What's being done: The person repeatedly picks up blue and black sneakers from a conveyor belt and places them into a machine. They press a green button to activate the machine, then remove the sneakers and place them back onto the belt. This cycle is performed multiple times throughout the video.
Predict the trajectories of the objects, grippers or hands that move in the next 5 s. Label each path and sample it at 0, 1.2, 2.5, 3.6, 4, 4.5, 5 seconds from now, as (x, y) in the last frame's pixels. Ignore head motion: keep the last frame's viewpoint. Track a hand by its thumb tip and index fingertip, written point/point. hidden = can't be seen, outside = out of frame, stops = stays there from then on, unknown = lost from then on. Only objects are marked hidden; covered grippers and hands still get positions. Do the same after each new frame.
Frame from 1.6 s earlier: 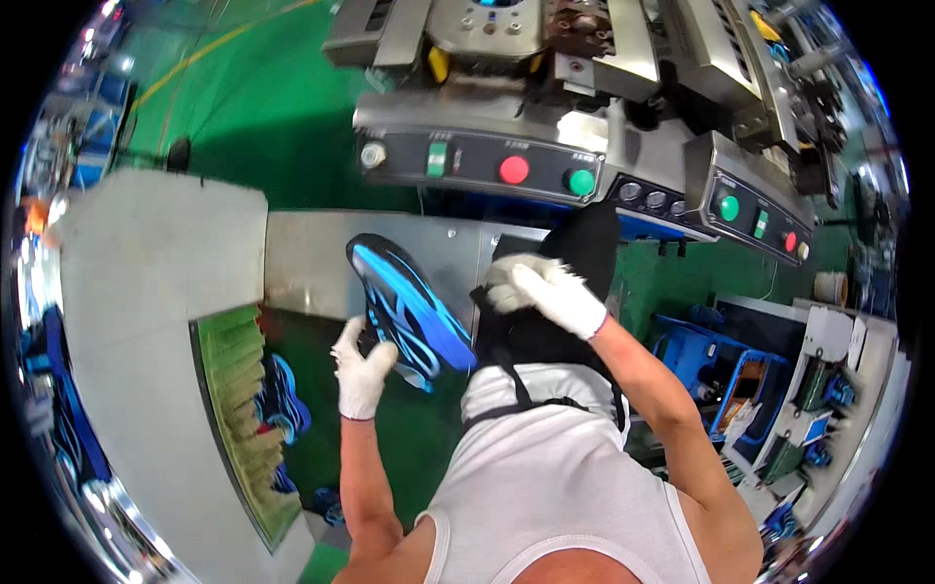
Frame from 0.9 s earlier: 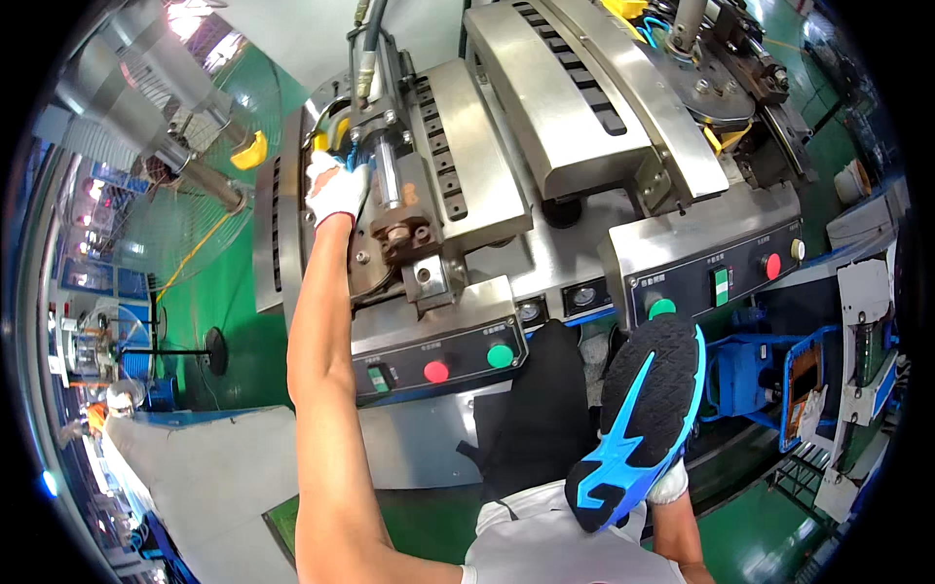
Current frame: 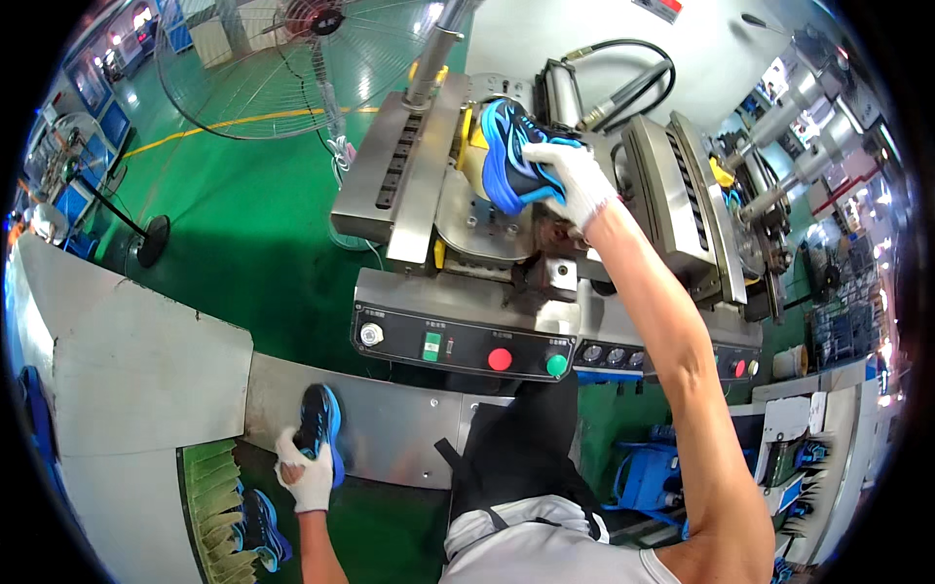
blue and black sneaker: (520, 155) (545, 171) hidden hidden hidden hidden hidden
blue and black sneaker: (318, 431) (359, 459) (804, 477) hidden hidden (809, 463) (809, 463)
blue and black sneaker: hidden hidden hidden outside outside (367, 541) (641, 461)
left hand: (324, 447)/(295, 429) (343, 453)/(316, 433) (589, 478)/(596, 447) outside outside (349, 543)/(337, 535) (690, 425)/(723, 392)
right hand: (533, 158)/(531, 151) (524, 408)/(551, 355) (787, 468)/(793, 469) outside outside (460, 560)/(442, 531) (642, 482)/(648, 452)

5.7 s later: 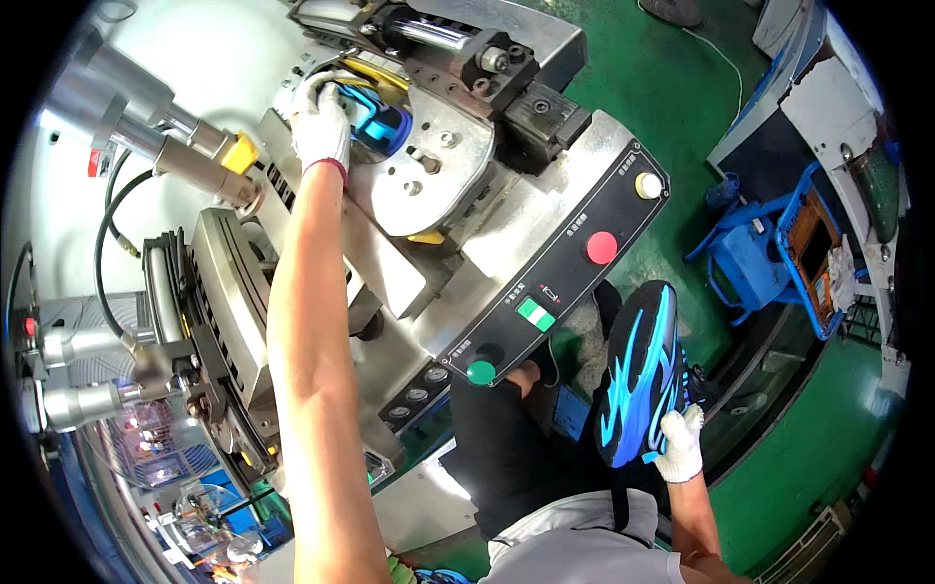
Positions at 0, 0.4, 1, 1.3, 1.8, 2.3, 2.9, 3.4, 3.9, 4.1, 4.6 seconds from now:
blue and black sneaker: (368, 117) (255, 485) (446, 474) (446, 483) (480, 499) (790, 562) hidden hidden hidden hidden hidden
blue and black sneaker: (643, 375) (607, 219) (371, 103) (272, 93) stops
blue and black sneaker: (454, 583) (454, 583) (454, 583) (454, 583) (454, 583) (454, 583) (454, 583) (454, 583) (462, 573) (420, 562) (383, 529)
left hand: (329, 82)/(331, 73) (294, 404)/(279, 394) (481, 505)/(486, 494) (475, 495)/(480, 485) (468, 465)/(468, 449) (731, 527)/(774, 535) (559, 489)/(558, 468) (411, 570)/(413, 570) (474, 566)/(464, 571) (442, 560)/(432, 551) (259, 422)/(238, 403)
right hand: (662, 416)/(675, 413) (638, 277)/(648, 247) (362, 117)/(385, 86) (313, 204)/(306, 121) (493, 446)/(492, 377) (706, 469)/(787, 424) unknown

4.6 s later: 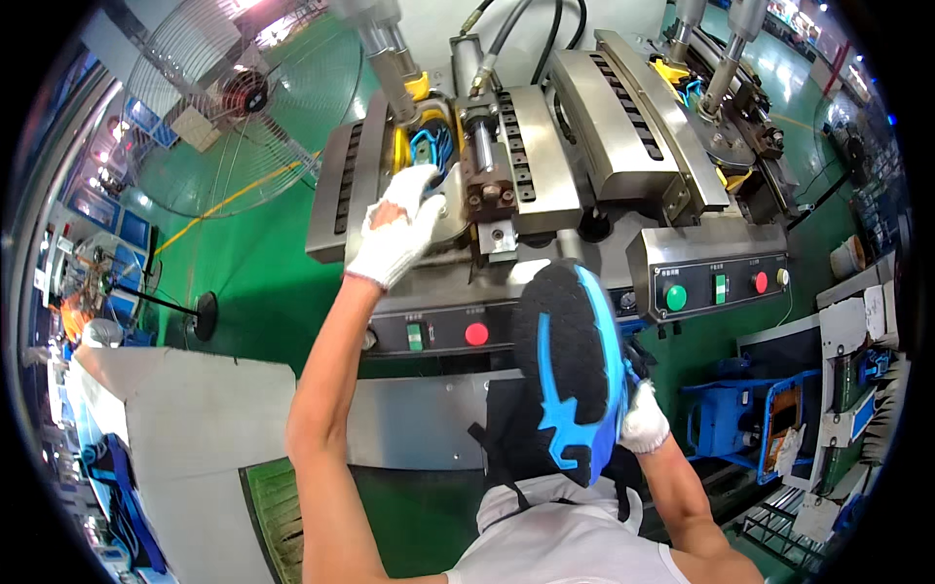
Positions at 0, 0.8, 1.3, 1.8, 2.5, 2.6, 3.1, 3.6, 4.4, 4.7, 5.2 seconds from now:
blue and black sneaker: (430, 146) (320, 234) (353, 435) (355, 428) (446, 438) (525, 438) (831, 417) (858, 377) hidden hidden hidden
blue and black sneaker: (573, 372) (577, 286) (427, 152) (444, 147) (452, 149) (452, 149) hidden hidden hidden hidden hidden
blue and black sneaker: outside outside outside outside outside outside outside outside outside outside (402, 513)
left hand: (440, 205)/(431, 173) (306, 273)/(263, 237) (374, 459)/(343, 447) (372, 450)/(349, 440) (421, 431)/(417, 425) (485, 426)/(485, 418) (727, 504)/(775, 475) (603, 450)/(612, 423) outside outside (405, 518)/(391, 517)
right hand: (616, 428)/(589, 357) (598, 355)/(600, 332) (429, 152)/(434, 142) (418, 139)/(442, 136) (521, 449)/(526, 375) (540, 493)/(539, 418) (798, 421)/(813, 424) (844, 369)/(852, 372) (645, 371)/(658, 337) (609, 348)/(602, 308) (513, 475)/(500, 429)

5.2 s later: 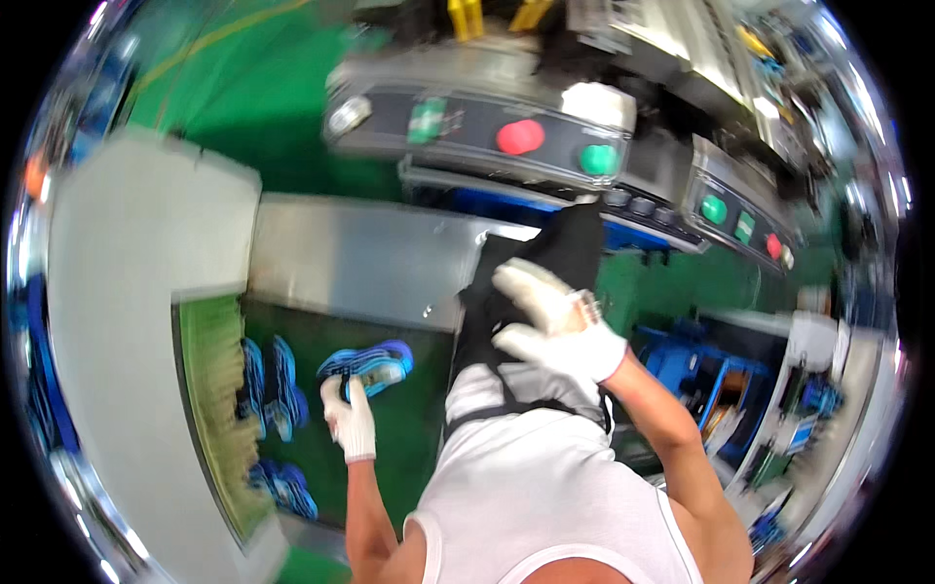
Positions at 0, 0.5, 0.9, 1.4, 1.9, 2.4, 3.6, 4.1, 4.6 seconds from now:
blue and black sneaker: (785, 86) (785, 86) (785, 86) (746, 90) (739, 236) (634, 229) (761, 462) (836, 380) (836, 380)
blue and black sneaker: (365, 368) (625, 332) (686, 338) (685, 336) (782, 130) (727, 88) hidden (765, 66) (765, 66)
left hand: (354, 380)/(336, 377) (696, 316)/(729, 267) (746, 102)/(741, 72) (753, 58)/(753, 50) (640, 272)/(681, 269) (551, 291)/(582, 280) (721, 491)/(755, 493) (611, 356)/(627, 340) (255, 339)/(242, 341)
right hand: (509, 339)/(508, 279) (618, 344)/(631, 310) (674, 372)/(665, 365) (664, 368)/(656, 379) (791, 142)/(785, 152) (721, 86)/(732, 95) (731, 443)/(736, 448) unknown

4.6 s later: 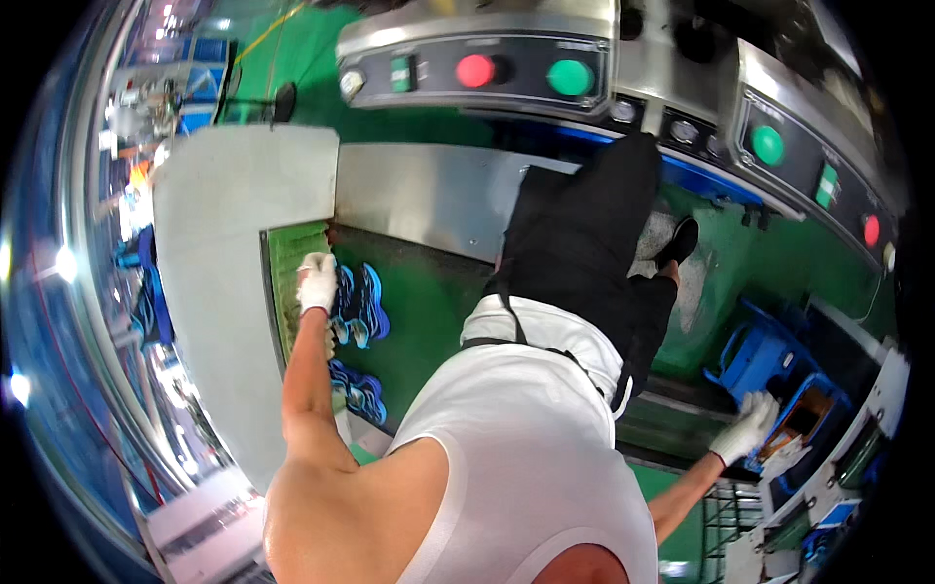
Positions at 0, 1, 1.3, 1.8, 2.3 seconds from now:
blue and black sneaker: (370, 304) (514, 221) (663, 230) (660, 284) (669, 211)
left hand: (328, 257)/(320, 259) (410, 215)/(422, 149) outside outside outside
right hand: (767, 401)/(774, 397) (505, 203)/(471, 202) (680, 275)/(655, 193) (682, 341)/(705, 266) (655, 274)/(691, 240)

